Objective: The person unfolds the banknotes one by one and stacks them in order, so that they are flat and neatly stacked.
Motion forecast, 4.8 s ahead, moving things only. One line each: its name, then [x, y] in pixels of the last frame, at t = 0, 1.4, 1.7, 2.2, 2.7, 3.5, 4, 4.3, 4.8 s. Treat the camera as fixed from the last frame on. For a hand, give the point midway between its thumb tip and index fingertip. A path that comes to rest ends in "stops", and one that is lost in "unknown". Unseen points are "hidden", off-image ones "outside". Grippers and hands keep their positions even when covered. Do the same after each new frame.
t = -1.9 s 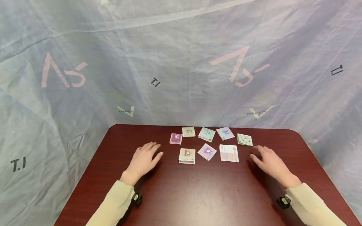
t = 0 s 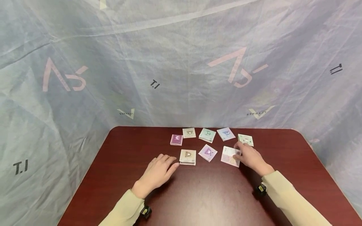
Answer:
pink 100 banknote: [230, 156] [217, 165] [215, 169] [215, 171] [209, 159] [209, 158] [207, 159] [204, 158] [209, 159]
left hand: [177, 162] [201, 157] [207, 162] [206, 167] [201, 160] [200, 161] [199, 161] [195, 161] [193, 161]
right hand: [236, 153] [220, 155] [216, 158] [213, 159] [217, 153] [216, 150] [215, 150] [216, 149] [221, 150]

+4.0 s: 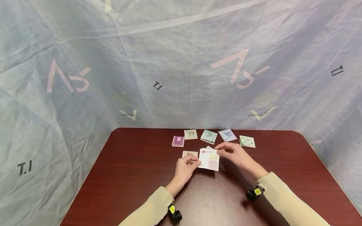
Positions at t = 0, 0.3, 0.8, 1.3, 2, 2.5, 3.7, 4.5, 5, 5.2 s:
pink 100 banknote: [209, 159] [206, 159] [211, 160] [210, 160] [212, 168] [213, 174] [212, 181] stops
left hand: [201, 162] [198, 162] [195, 162] [192, 164] [194, 172] [194, 174] [193, 181] [195, 185] stops
right hand: [217, 151] [218, 150] [223, 151] [229, 155] [232, 167] [232, 171] [228, 181] [227, 183] [227, 183] [228, 175]

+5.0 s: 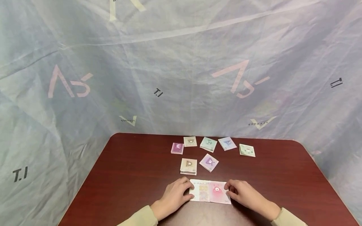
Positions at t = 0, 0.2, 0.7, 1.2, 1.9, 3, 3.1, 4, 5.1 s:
green 50 banknote: [208, 144] [208, 144] [208, 144] [208, 144] [209, 144] [208, 144] [209, 144] [209, 144] [218, 175]
right hand: [226, 192] [227, 184] [227, 156] [220, 145] [217, 143] [218, 144] [218, 144] [219, 141] [225, 165]

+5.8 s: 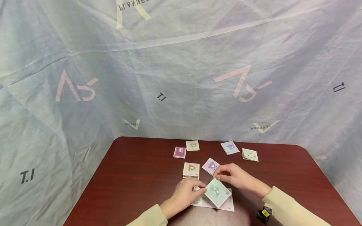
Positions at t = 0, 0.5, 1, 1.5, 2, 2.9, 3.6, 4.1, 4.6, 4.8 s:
green 50 banknote: [217, 193] [215, 196] [213, 193] [206, 182] [207, 182] [206, 175] [208, 177] [208, 174] [210, 175] [211, 176]
left hand: [207, 189] [205, 193] [202, 193] [198, 188] [199, 187] [199, 182] [201, 184] [201, 182] stops
right hand: [216, 178] [211, 182] [209, 180] [216, 177] [217, 179] [216, 178] [217, 176] [217, 175] [219, 174] [220, 175]

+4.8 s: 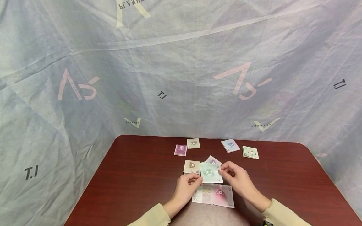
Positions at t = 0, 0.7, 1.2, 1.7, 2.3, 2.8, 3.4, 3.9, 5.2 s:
green 50 banknote: [211, 173] [211, 175] [210, 178] [210, 178] [213, 187] [214, 192] stops
left hand: [204, 180] [199, 173] [198, 173] [191, 178] [194, 185] [198, 190] [197, 192] stops
right hand: [221, 172] [222, 174] [223, 175] [230, 177] [233, 187] [232, 194] [231, 197] [230, 196] [229, 195]

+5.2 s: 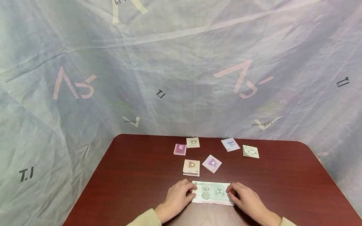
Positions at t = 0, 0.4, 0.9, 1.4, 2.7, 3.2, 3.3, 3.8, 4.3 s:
brown 20 banknote: [191, 167] [191, 167] [191, 167] [191, 167] [192, 167] [189, 164] [189, 163] [195, 163] [206, 169]
left hand: [196, 193] [196, 193] [189, 167] [190, 162] [184, 164] [181, 163] [181, 163] [188, 166] [198, 172]
right hand: [229, 195] [229, 198] [229, 197] [229, 197] [228, 197] [228, 197] [228, 197] [228, 196] [226, 173]

